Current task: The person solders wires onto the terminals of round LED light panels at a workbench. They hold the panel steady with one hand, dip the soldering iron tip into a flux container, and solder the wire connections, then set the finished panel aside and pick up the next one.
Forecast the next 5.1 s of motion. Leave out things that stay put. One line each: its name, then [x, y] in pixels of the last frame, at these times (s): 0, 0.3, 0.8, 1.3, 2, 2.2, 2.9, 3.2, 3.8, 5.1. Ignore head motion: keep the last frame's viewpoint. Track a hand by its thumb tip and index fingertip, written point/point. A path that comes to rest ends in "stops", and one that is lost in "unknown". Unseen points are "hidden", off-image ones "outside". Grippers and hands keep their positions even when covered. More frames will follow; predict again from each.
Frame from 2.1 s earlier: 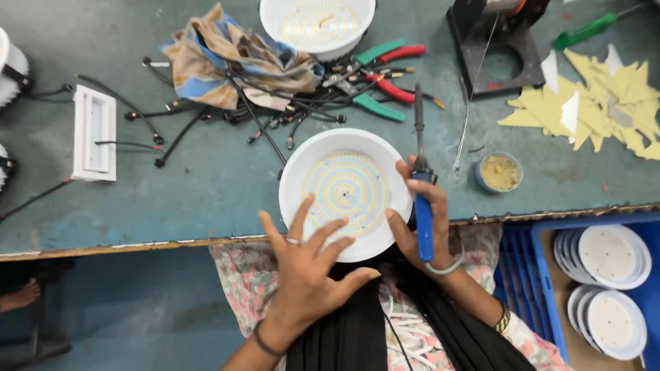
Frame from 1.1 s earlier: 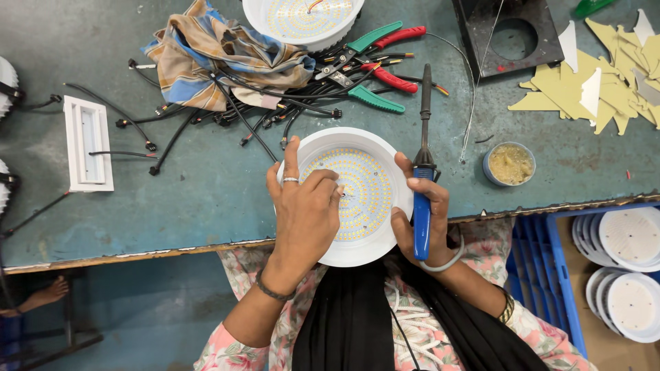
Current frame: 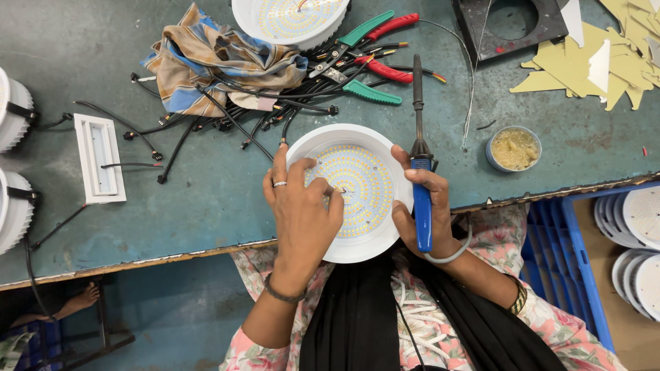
blue-handled soldering iron: [421, 164] [421, 164] [417, 162] [427, 139] outside outside outside stops
small blue flux container: [515, 149] [515, 149] [515, 149] [515, 149] [515, 149] [515, 149] [515, 149] [515, 149] [515, 149] [444, 173]
round white LED panel with cable: [345, 193] [342, 195] [327, 195] [302, 195] [290, 209] [287, 210] [257, 211] [251, 209] [241, 209] [273, 195]
left hand: [336, 193]/[328, 190] [337, 202]/[342, 197] [331, 200]/[328, 196] [301, 194]/[295, 191] [293, 211]/[290, 204] [291, 211]/[287, 206] [249, 208]/[255, 197] [238, 210]/[248, 200] [231, 209]/[240, 202] [273, 200]/[267, 197]
right hand: [396, 203]/[408, 177] [392, 205]/[405, 179] [379, 204]/[391, 177] [362, 177]/[376, 158] outside outside [270, 211]/[269, 205] [272, 201]/[269, 198] [252, 207]/[254, 204] [357, 208]/[393, 124]

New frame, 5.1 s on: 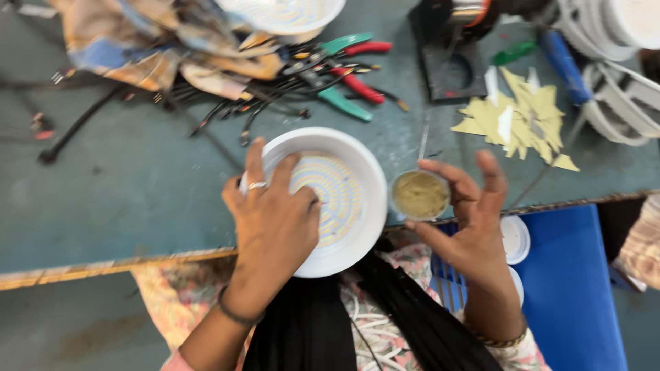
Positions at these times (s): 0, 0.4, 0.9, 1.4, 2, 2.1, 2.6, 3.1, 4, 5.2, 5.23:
small blue flux container: [420, 195] [347, 198] [340, 197] [335, 200] [335, 200] [334, 200] [408, 183] [471, 163] [461, 161] stops
round white LED panel with cable: [315, 201] [296, 202] [287, 199] [287, 198] [291, 197] [292, 197] [313, 197] [352, 199] [364, 204] [358, 205] [356, 206]
left hand: [314, 206]/[306, 203] [290, 205]/[288, 200] [279, 206]/[281, 199] [280, 206]/[279, 197] [283, 204]/[284, 194] [284, 203]/[285, 194] [313, 202]/[307, 195] [354, 205]/[348, 202] [362, 210]/[356, 207] [350, 208]/[348, 207] [349, 208]/[346, 207]
right hand: [408, 220]/[476, 152] [329, 228]/[326, 152] [320, 228]/[317, 148] [313, 230]/[312, 150] [317, 228]/[316, 148] [318, 228]/[317, 148] [395, 212]/[437, 136] [466, 178]/[526, 141] [418, 233]/[447, 189] [410, 239]/[437, 192] [408, 239]/[436, 192]

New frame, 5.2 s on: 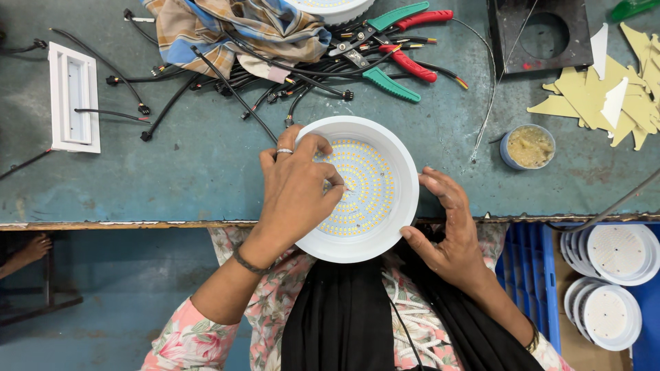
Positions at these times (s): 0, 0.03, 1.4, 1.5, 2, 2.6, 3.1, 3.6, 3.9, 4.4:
blue-handled soldering iron: hidden hidden outside outside [584, 204] [599, 213] [555, 198] [553, 195] [557, 195] [577, 181]
round white LED panel with cable: [348, 189] [346, 189] [300, 197] [301, 196] [305, 187] [307, 191] [310, 187] [311, 185] [311, 185] [307, 189]
left hand: [339, 191]/[337, 189] [338, 191]/[335, 190] [295, 198]/[291, 192] [295, 196]/[292, 190] [301, 187]/[298, 179] [302, 189]/[296, 180] [306, 181]/[302, 178] [307, 180]/[303, 176] [306, 180]/[303, 176] [300, 183]/[301, 177]
right hand: [402, 229]/[429, 180] [400, 229]/[428, 180] outside outside [614, 189]/[590, 190] [608, 202]/[589, 197] [537, 177]/[535, 175] [532, 174]/[532, 171] [539, 175]/[537, 171] [588, 168]/[562, 170]

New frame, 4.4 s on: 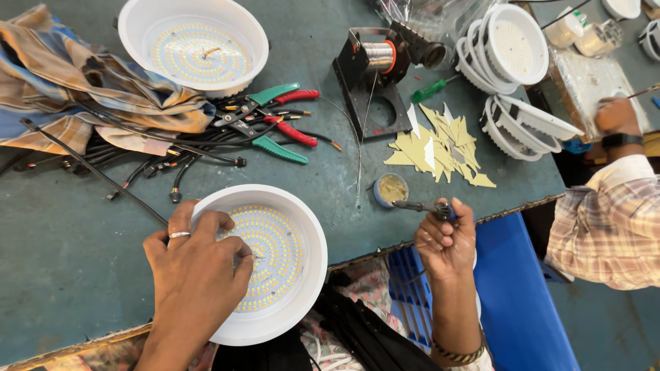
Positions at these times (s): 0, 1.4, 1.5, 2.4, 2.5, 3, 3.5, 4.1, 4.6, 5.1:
blue-handled soldering iron: [441, 210] [352, 265] [349, 266] [352, 275] [348, 271] [372, 257] [348, 252] [336, 245] stops
round white LED panel with cable: [253, 263] [258, 249] [256, 250] [254, 251] [254, 252] [257, 253] [269, 255] [279, 253] [283, 257] [287, 255]
left hand: [245, 258]/[243, 252] [245, 249]/[240, 246] [243, 249]/[238, 246] [239, 250]/[236, 247] [241, 252]/[236, 249] [244, 253]/[243, 241] [257, 252]/[254, 240] [267, 259]/[257, 250] [264, 269]/[259, 269] [265, 264]/[274, 255]
right hand: [458, 201]/[446, 205] [341, 265]/[354, 258] [338, 266]/[348, 256] [336, 269]/[344, 259] [333, 265]/[364, 263] [370, 257]/[375, 243] [357, 279]/[355, 241] [328, 277]/[334, 244] stops

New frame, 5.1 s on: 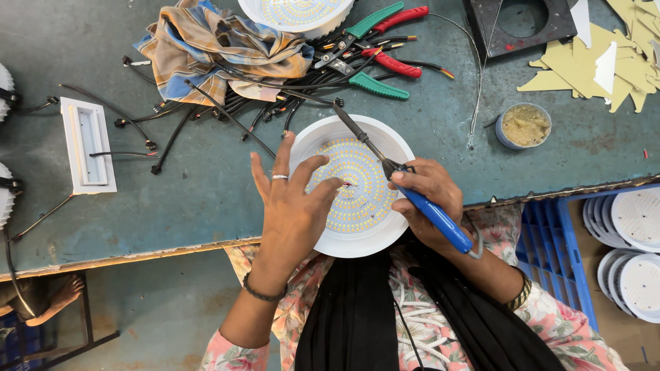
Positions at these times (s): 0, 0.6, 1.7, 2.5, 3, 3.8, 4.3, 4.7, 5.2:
blue-handled soldering iron: [401, 179] [404, 174] [408, 176] [406, 176] [409, 177] [409, 176] [608, 128] [580, 113] [450, 156]
small blue flux container: [524, 126] [524, 126] [524, 126] [524, 126] [524, 126] [524, 126] [524, 126] [512, 135] [423, 194]
round white LED panel with cable: [349, 185] [351, 183] [353, 184] [352, 184] [354, 183] [348, 185] [329, 195] [345, 200] [334, 192]
left hand: [331, 193]/[339, 186] [330, 178]/[335, 174] [344, 182]/[338, 176] [348, 195]/[341, 189] [350, 187]/[346, 181] [348, 196]/[348, 190] [337, 199]/[333, 194] [352, 210]/[351, 203] [327, 197]/[328, 192]
right hand: [390, 209]/[399, 175] [389, 204]/[399, 172] [392, 205]/[400, 172] [394, 206]/[402, 174] [394, 207]/[403, 175] [394, 205]/[400, 177] [498, 159]/[586, 124] [493, 154]/[565, 113] [402, 228]/[428, 176]

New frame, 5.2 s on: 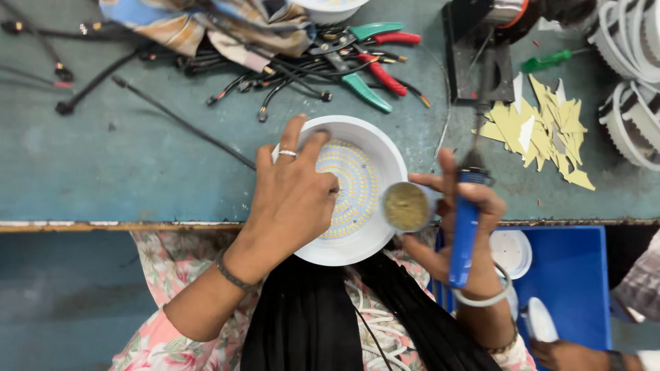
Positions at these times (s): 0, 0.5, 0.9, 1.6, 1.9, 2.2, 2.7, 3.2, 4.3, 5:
blue-handled soldering iron: [471, 177] [387, 152] [385, 151] [382, 152] [384, 150] [399, 154] [560, 172] [585, 188] [529, 217] [519, 197]
small blue flux container: [407, 207] [309, 181] [309, 179] [313, 182] [317, 182] [332, 183] [477, 176] [517, 180] [498, 169] [498, 169]
round white LED panel with cable: [336, 190] [314, 179] [312, 178] [312, 178] [312, 178] [314, 179] [349, 183] [365, 184] [339, 189] [336, 189]
left hand: [329, 193]/[329, 188] [302, 183]/[303, 174] [301, 180]/[302, 174] [303, 180]/[305, 176] [303, 180]/[304, 177] [305, 177]/[306, 174] [344, 184]/[337, 177] [360, 186]/[356, 185] [338, 187]/[331, 183] [335, 183]/[327, 180]
right hand: [400, 235]/[460, 191] [344, 215]/[368, 161] [340, 214]/[366, 158] [337, 217]/[363, 161] [338, 216]/[363, 161] [349, 217]/[379, 162] [461, 209]/[544, 187] [496, 205]/[571, 197] [537, 219]/[541, 210] [521, 189]/[519, 184]

